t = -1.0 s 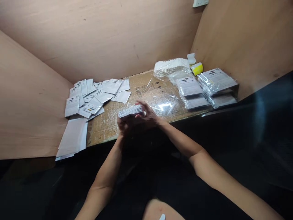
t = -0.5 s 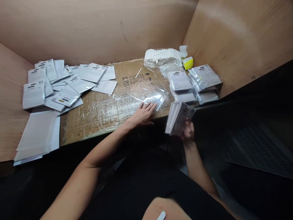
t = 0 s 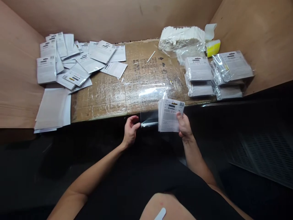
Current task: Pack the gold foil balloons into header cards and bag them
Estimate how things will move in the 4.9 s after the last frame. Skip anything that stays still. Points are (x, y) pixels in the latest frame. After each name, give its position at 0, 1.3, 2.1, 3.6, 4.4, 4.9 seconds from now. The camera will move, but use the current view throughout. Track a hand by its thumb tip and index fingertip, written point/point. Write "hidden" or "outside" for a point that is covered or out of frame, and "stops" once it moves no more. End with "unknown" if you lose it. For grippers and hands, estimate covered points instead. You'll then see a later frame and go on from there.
stack of white balloon header cards: (171, 116) (162, 129) (140, 82) (136, 86) (144, 80) (145, 79)
clear plastic bag: (151, 107) (153, 108) (126, 34) (135, 88) (145, 83) (144, 83)
left hand: (141, 122)/(140, 116) (149, 118)/(150, 123) (117, 83)/(124, 83) (124, 96)/(124, 95) (143, 82)/(137, 70) (140, 82)/(138, 71)
right hand: (178, 112)/(173, 110) (164, 123)/(162, 117) (142, 85)/(146, 74) (142, 91)/(144, 91) (152, 91)/(153, 84) (139, 106)/(140, 106)

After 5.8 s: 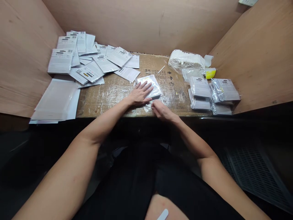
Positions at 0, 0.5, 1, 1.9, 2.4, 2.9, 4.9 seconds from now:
stack of white balloon header cards: (149, 87) (148, 102) (148, 101) (159, 59) stops
clear plastic bag: (150, 92) (148, 108) (148, 103) (159, 59) stops
stack of white balloon header cards: hidden hidden hidden hidden (118, 56) hidden (95, 57)
left hand: (151, 99)/(153, 88) (138, 128)/(144, 117) (141, 113)/(141, 115) (134, 78)/(132, 80) (115, 68)/(117, 70) (109, 65)/(111, 68) (95, 57)/(88, 53)
right hand: (154, 108)/(154, 110) (185, 131)/(185, 132) (161, 113)/(157, 114) (166, 51)/(166, 55) (122, 51)/(125, 55) unknown

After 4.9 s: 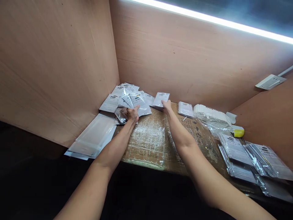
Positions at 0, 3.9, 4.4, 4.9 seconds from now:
stack of white balloon header cards: (140, 104) (135, 105) (128, 97) (125, 96)
left hand: (140, 105)/(135, 100) (130, 104)/(131, 102) (122, 99)/(127, 99) (118, 98)/(123, 97)
right hand: (158, 99)/(159, 99) (140, 85)/(141, 87) (154, 96)/(152, 96) (145, 108)/(147, 106)

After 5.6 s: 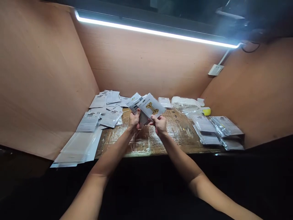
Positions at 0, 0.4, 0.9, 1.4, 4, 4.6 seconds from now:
stack of white balloon header cards: (146, 108) (159, 117) (163, 124) (167, 113) hidden (197, 152)
clear plastic bag: hidden hidden hidden hidden (166, 135) (161, 139)
right hand: (151, 115)/(153, 116) (167, 126)/(172, 114) (168, 136)/(164, 122) (167, 121)/(167, 119) unknown

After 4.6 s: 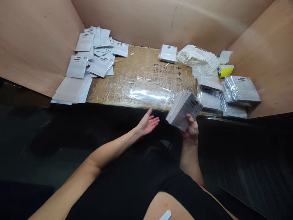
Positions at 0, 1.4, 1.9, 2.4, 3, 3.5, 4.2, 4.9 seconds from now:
stack of white balloon header cards: (184, 111) (154, 137) (156, 128) (155, 116) (153, 83) (145, 85) (143, 78) (145, 82)
clear plastic bag: (150, 95) (148, 105) (147, 105) (152, 96) (151, 53) (145, 86) (144, 84) (145, 86)
left hand: (151, 107)/(153, 115) (146, 113)/(143, 115) (145, 113)/(146, 118) (140, 104)/(142, 112) (140, 81)/(137, 68) (142, 89)/(140, 80) (139, 81)/(138, 80) (149, 85)/(146, 72)
right hand: (187, 114)/(185, 110) (159, 136)/(152, 133) (159, 128)/(155, 120) (155, 116)/(157, 106) (154, 86)/(161, 77) (152, 90)/(153, 84) (151, 88)/(151, 82) (149, 97)/(147, 98)

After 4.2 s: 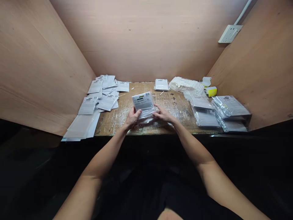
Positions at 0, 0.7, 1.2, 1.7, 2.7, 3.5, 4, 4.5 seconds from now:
stack of white balloon header cards: (144, 105) (146, 107) (146, 107) (150, 120) (146, 119) (144, 85) stops
clear plastic bag: (145, 110) (147, 112) (147, 111) (151, 126) (146, 119) (144, 85) stops
left hand: (141, 110)/(140, 109) (150, 112)/(146, 101) (150, 112)/(146, 101) (145, 126)/(148, 121) unknown
right hand: (152, 114)/(151, 109) (152, 123)/(150, 123) (146, 128)/(148, 130) (189, 157)/(196, 163) (156, 117)/(158, 117) (123, 86)/(125, 90) unknown

